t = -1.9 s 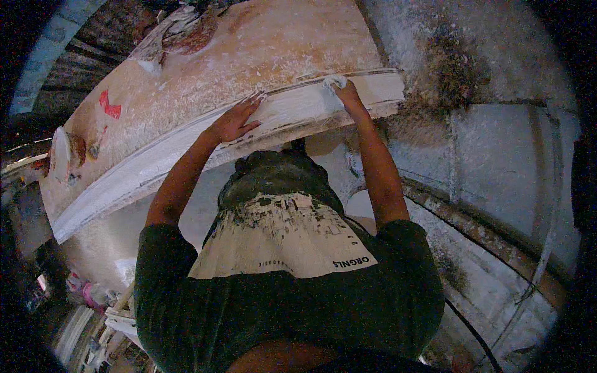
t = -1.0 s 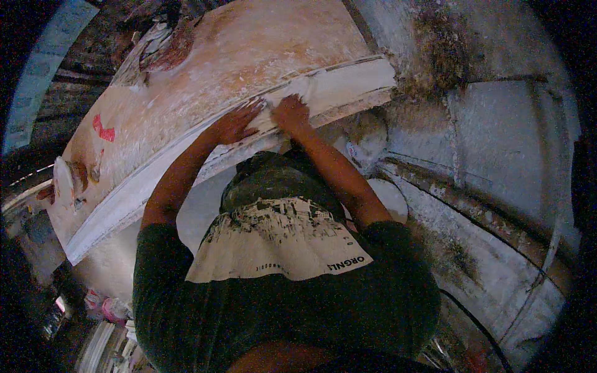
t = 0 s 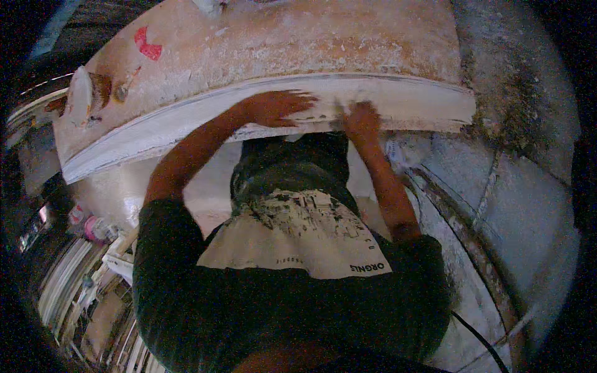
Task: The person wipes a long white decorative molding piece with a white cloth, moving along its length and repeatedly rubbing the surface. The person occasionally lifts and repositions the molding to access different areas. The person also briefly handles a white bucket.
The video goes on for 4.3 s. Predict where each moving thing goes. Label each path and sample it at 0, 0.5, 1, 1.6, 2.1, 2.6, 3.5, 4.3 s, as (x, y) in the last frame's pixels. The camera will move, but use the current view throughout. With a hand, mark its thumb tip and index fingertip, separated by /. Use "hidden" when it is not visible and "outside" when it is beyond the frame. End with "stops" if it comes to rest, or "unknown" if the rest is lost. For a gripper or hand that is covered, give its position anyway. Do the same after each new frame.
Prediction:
white cloth: (355, 103) (296, 94) (405, 79) (315, 97) (168, 79) (101, 109) (58, 139) (51, 135)
left hand: (298, 125)/(314, 104) (226, 124)/(235, 98) (267, 118)/(277, 91) (200, 117)/(178, 95) (121, 212)/(113, 208) (88, 213)/(90, 214) (53, 206)/(53, 203) (39, 166)/(40, 160)
right hand: (339, 114)/(356, 109) (268, 107)/(291, 101) (398, 86)/(405, 88) (320, 113)/(332, 100) (179, 101)/(185, 81) (106, 123)/(110, 107) (62, 149)/(63, 140) (52, 143)/(50, 133)

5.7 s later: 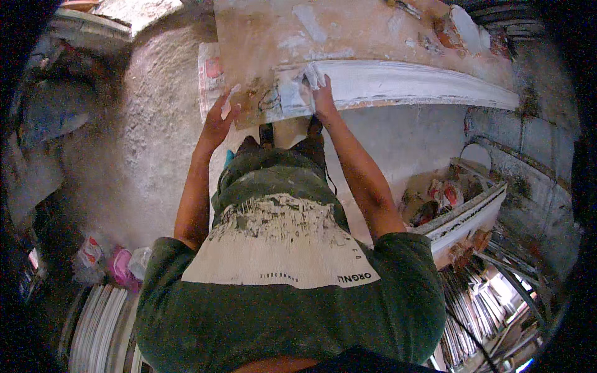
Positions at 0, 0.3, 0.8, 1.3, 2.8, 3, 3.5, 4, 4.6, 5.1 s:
white cloth: (312, 78) (301, 96) (303, 108) (387, 88) (411, 92) (361, 92) (343, 92) (418, 104) (415, 95) (444, 97)
left hand: (238, 107)/(231, 90) (248, 104)/(243, 86) (280, 99)/(288, 86) (279, 116)/(291, 103) (375, 89)/(382, 76) (344, 91)/(349, 73) (319, 107)/(330, 96) (401, 96)/(409, 91) (397, 96)/(400, 91) (430, 94)/(433, 87)
right hand: (300, 83)/(302, 75) (301, 113)/(306, 107) (290, 121)/(296, 112) (375, 91)/(375, 89) (398, 96)/(400, 96) (357, 96)/(363, 92) (338, 105)/(342, 99) (405, 100)/(407, 103) (408, 96)/(405, 100) (437, 96)/(434, 97)

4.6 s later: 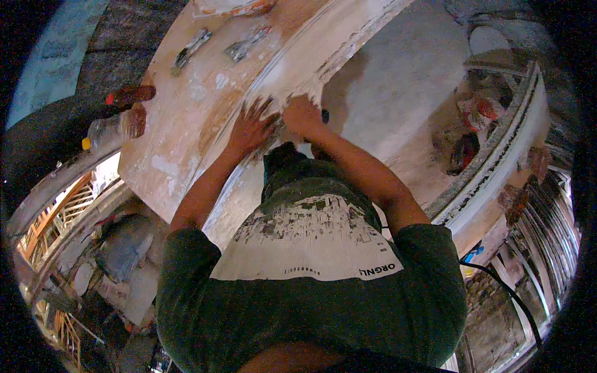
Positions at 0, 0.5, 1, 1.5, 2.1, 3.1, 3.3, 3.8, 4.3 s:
white cloth: (300, 93) (350, 44) (421, 13) (383, 15) (386, 5) (342, 35) (320, 60) (328, 60) (309, 73)
left hand: (273, 126)/(277, 112) (310, 78)/(311, 61) (370, 26)/(372, 14) (370, 25)/(370, 18) (384, 14)/(382, 6) (308, 63)/(292, 46) (291, 84)/(277, 68) (290, 99)/(279, 78) (288, 92)/(275, 72)
right hand: (286, 112)/(296, 109) (336, 57)/(339, 56) (385, 15)/(388, 15) (373, 24)/(372, 23) (382, 18)/(384, 17) (346, 56)/(344, 50) (330, 75)/(329, 67) (331, 76)/(325, 57) (318, 93)/(315, 79)

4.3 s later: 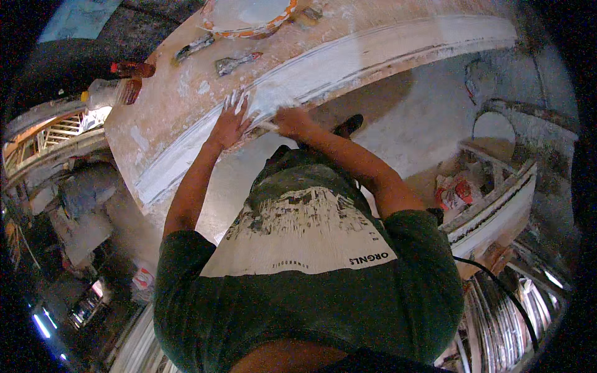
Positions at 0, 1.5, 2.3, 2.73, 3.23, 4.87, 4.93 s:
white cloth: (279, 106) (346, 73) (375, 67) (456, 41) (444, 49) (486, 56) (488, 54)
left hand: (251, 118)/(247, 97) (311, 93)/(317, 74) (331, 90)/(341, 78) (442, 48)/(444, 42) (436, 55)/(437, 48) (481, 55)/(483, 50) (485, 54)/(486, 49)
right hand: (279, 127)/(283, 113) (339, 87)/(345, 84) (363, 76)/(370, 76) (450, 41)/(451, 44) (437, 50)/(437, 52) (476, 58)/(478, 58) (480, 58)/(481, 59)

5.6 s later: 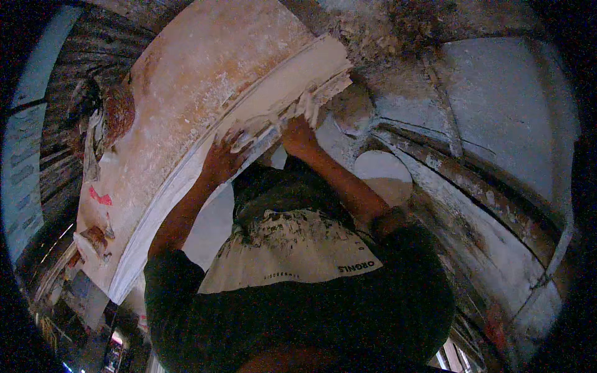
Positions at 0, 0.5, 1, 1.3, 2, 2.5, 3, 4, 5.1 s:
white cloth: (298, 113) (380, 47) (252, 126) (257, 128) (285, 111) (341, 79) (287, 91) (360, 35) (359, 54)
left hand: (247, 154)/(251, 139) (332, 86)/(338, 71) (220, 171)/(217, 151) (201, 185)/(194, 165) (235, 165)/(241, 150) (288, 124)/(296, 109) (231, 159)/(236, 141) (254, 141)/(254, 115) (284, 125)/(294, 113)
right hand: (289, 129)/(294, 125) (363, 65)/(367, 62) (255, 149)/(260, 137) (256, 147)/(261, 138) (282, 134)/(287, 115) (338, 89)/(338, 75) (279, 113)/(286, 103) (342, 49)/(345, 49) (353, 73)/(358, 66)

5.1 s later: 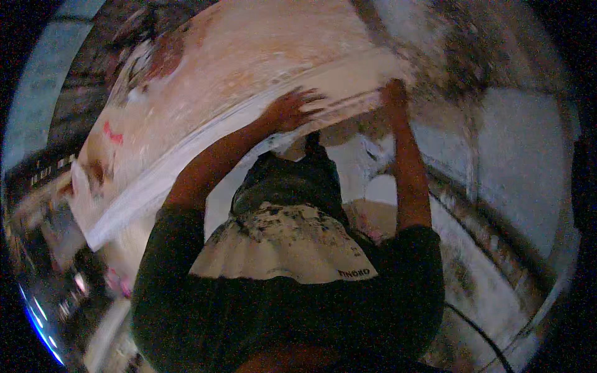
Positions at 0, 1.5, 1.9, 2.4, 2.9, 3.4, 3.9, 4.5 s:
white cloth: (395, 76) (195, 112) (142, 157) (111, 190) (77, 187) (94, 190) (78, 214) (89, 200)
left hand: (315, 119)/(327, 110) (179, 209)/(172, 203) (130, 221)/(126, 219) (87, 204)/(86, 199) (84, 257)/(85, 252) (109, 269)/(113, 263) unknown
right hand: (385, 93)/(391, 87) (213, 122)/(215, 112) (157, 163)/(155, 155) (120, 198)/(117, 190) (79, 194)/(79, 186) (100, 195)/(98, 191) (83, 219)/(84, 215) (92, 209)/(91, 202)

